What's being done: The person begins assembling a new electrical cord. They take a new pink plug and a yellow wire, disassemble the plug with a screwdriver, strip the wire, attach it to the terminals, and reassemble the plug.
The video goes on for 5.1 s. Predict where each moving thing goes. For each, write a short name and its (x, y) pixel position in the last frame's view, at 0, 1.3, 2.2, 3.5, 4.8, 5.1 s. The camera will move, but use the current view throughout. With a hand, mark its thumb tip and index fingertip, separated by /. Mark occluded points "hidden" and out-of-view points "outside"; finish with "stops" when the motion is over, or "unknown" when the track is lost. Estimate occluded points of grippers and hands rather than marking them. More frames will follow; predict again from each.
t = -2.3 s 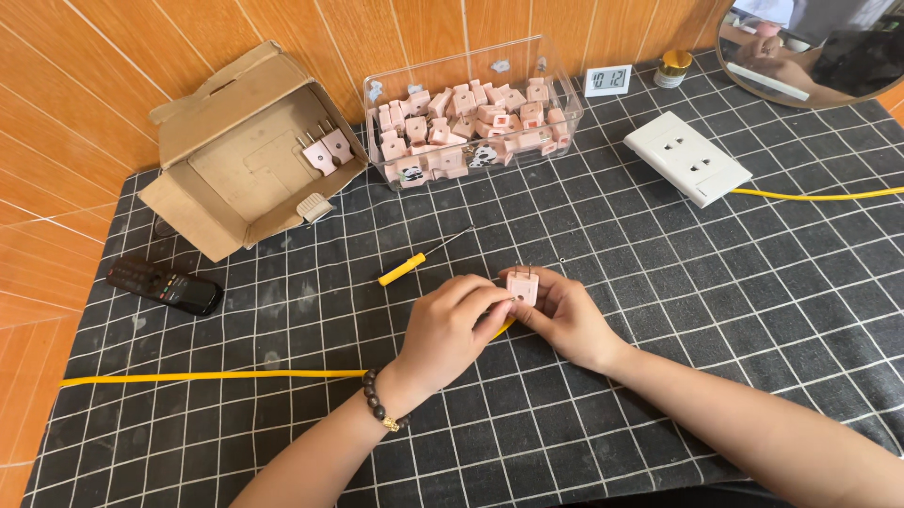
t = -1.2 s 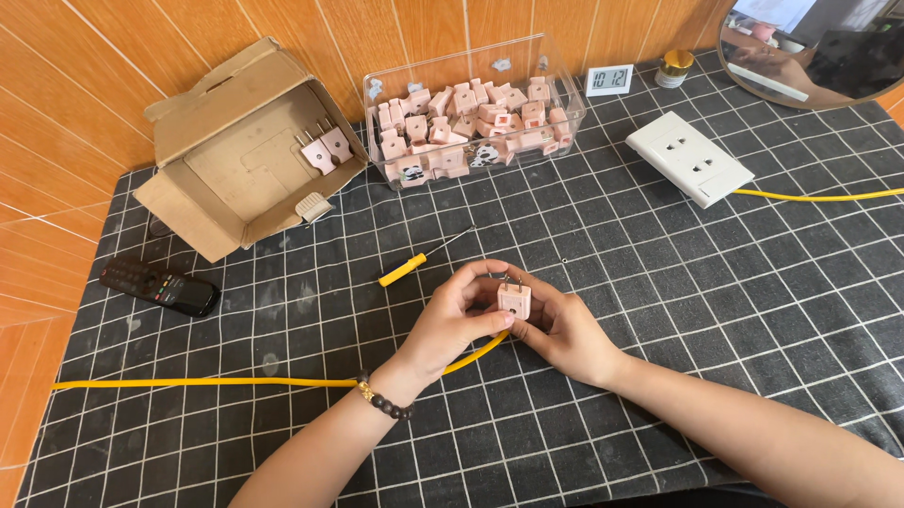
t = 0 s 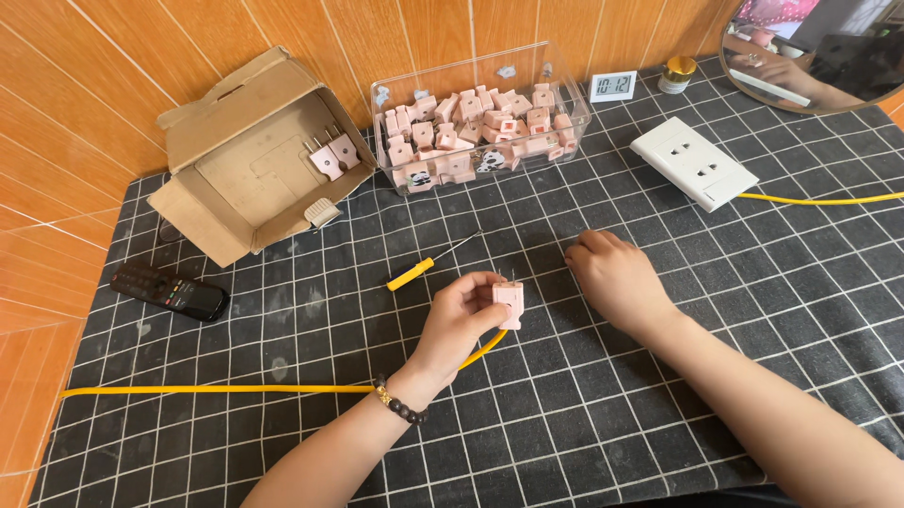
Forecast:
pink plug with yellow cord: (508, 303) (545, 268) (543, 256) (537, 264) stops
yellow-handled screwdriver: (422, 267) (428, 262) (484, 292) (482, 301) (480, 300) (488, 294)
left hand: (516, 311)/(511, 282) (424, 282)/(427, 250) (476, 300)/(483, 304) (471, 306)/(491, 301) (495, 315)/(481, 276) (491, 313)/(490, 287)
right hand: (573, 266)/(574, 263) (531, 287)/(542, 277) (534, 277)/(540, 263) (530, 285)/(542, 276) stops

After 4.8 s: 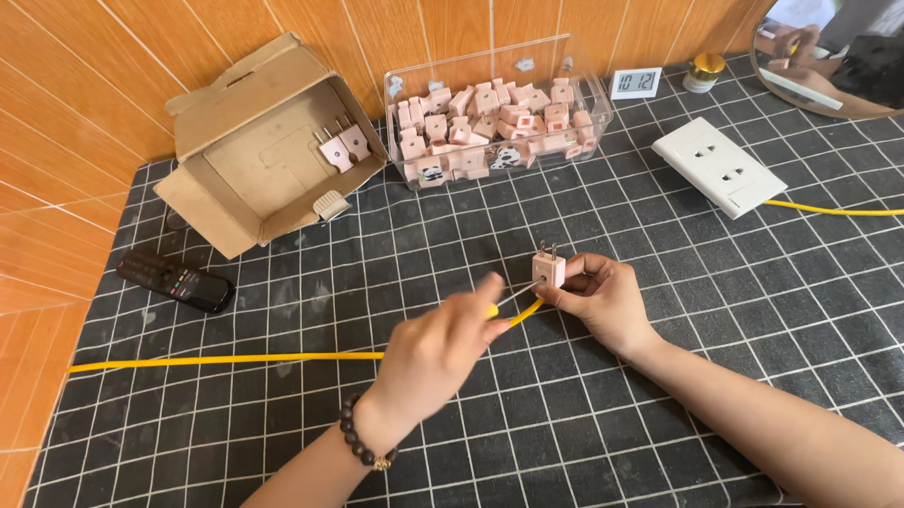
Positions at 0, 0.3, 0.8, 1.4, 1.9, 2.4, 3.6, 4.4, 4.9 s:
pink plug with yellow cord: (548, 270) (550, 269) (548, 270) (547, 271) (549, 271) (545, 270) (569, 269) (541, 335) (444, 273)
yellow-handled screwdriver: (493, 309) (502, 303) (502, 312) (490, 300) (519, 325) (505, 308) (413, 271) stops
white power strip: (719, 167) (719, 167) (719, 167) (719, 167) (719, 167) (719, 167) (719, 167) (719, 167) (689, 178)
left hand: (506, 324)/(495, 284) (503, 322)/(504, 295) (498, 328)/(517, 311) (487, 310)/(484, 283) (525, 350)/(542, 350) (506, 327)/(514, 322) (573, 416)/(565, 402) (527, 348)/(528, 321) (434, 263)/(438, 258)
right hand: (540, 292)/(552, 284) (542, 290)/(553, 283) (542, 290)/(554, 283) (540, 291)/(550, 283) (538, 290)/(550, 277) (535, 292)/(547, 279) (572, 274)/(548, 241) (616, 232)/(637, 188) (670, 212)/(723, 150)

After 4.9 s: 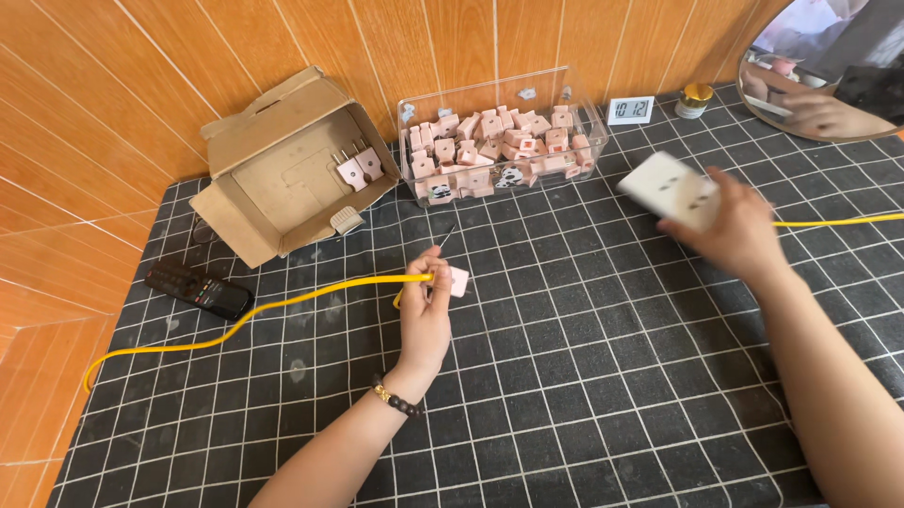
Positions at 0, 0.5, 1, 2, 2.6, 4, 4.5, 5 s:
pink plug with yellow cord: (453, 281) (491, 327) (504, 321) stops
white power strip: (681, 195) (535, 325) stops
left hand: (444, 271)/(448, 267) (506, 320)/(508, 303) (518, 306)/(506, 318) (519, 371)/(511, 293) (518, 372)/(510, 300) stops
right hand: (665, 227)/(712, 169) (545, 371)/(537, 292) (538, 378)/(531, 300) (543, 373)/(532, 275) (540, 373)/(521, 291) (541, 375)/(521, 291) (540, 372)/(521, 297) (540, 373)/(519, 300)

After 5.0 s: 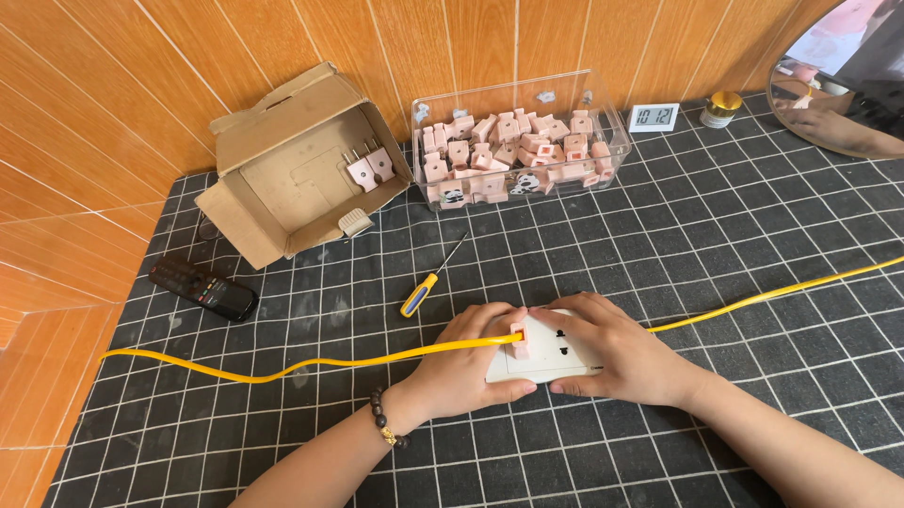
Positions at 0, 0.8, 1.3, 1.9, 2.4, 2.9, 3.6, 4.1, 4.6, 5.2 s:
left hand: (529, 388)/(527, 317) (529, 389)/(516, 296) (531, 388)/(520, 297) (530, 388)/(517, 295) (530, 388)/(514, 296) (530, 388)/(517, 296) (530, 389)/(517, 295) (532, 389)/(520, 297) (532, 388)/(522, 300) (530, 389)/(528, 316)
right hand: (551, 391)/(532, 313) (552, 395)/(544, 289) (552, 392)/(547, 284) (552, 392)/(549, 280) (552, 392)/(549, 280) (553, 392)/(539, 301) (552, 392)/(541, 294) (553, 393)/(540, 296) (553, 393)/(541, 296) (551, 392)/(533, 313)

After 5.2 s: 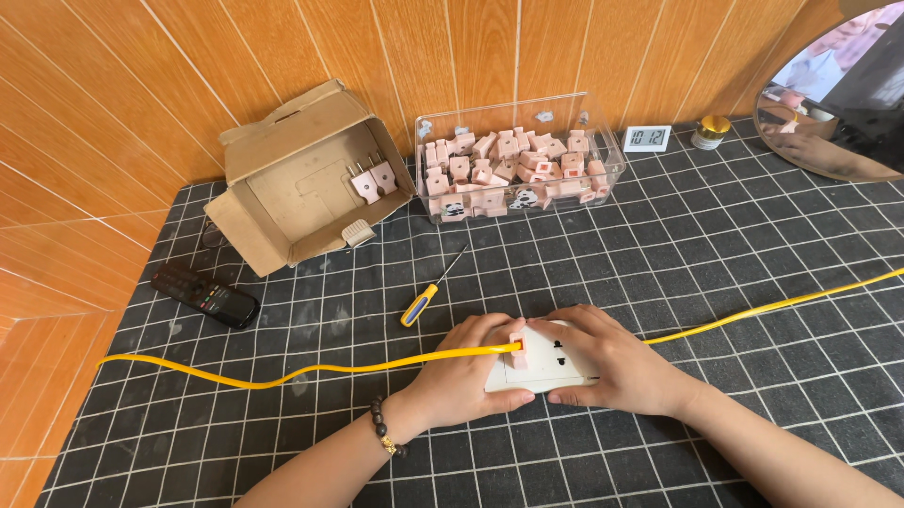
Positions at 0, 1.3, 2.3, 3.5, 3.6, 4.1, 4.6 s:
left hand: (527, 398)/(526, 325) (528, 398)/(512, 304) (528, 398)/(523, 319) (529, 396)/(520, 310) (528, 398)/(510, 303) (529, 397)/(517, 307) (528, 397)/(521, 315)
right hand: (548, 401)/(530, 323) (550, 402)/(544, 296) (549, 401)/(531, 322) (549, 401)/(533, 319) (551, 402)/(542, 299) (550, 402)/(541, 302) (550, 401)/(536, 311)

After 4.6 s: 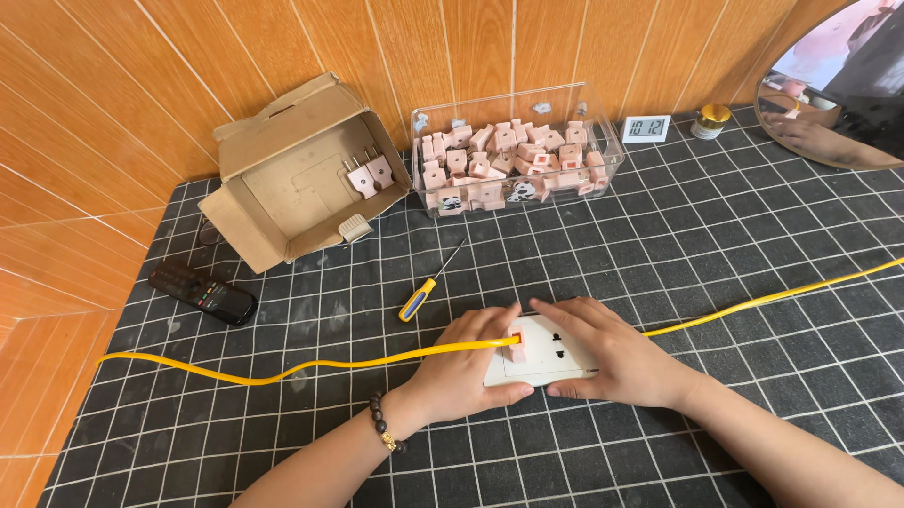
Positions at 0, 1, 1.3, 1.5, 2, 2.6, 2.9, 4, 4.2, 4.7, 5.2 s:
pink plug with yellow cord: (516, 344) (516, 344) (516, 344) (516, 344) (516, 344) (516, 344) (516, 344) (516, 344) (516, 344) (519, 336) (561, 334)
right hand: (549, 394)/(534, 305) (548, 395)/(531, 315) (549, 395)/(541, 292) (548, 395)/(531, 316) (548, 395)/(531, 316) (548, 395)/(529, 315) (549, 395)/(539, 297) (548, 394)/(531, 315) (548, 394)/(530, 314) (508, 358)/(506, 328) (557, 354)/(552, 322)

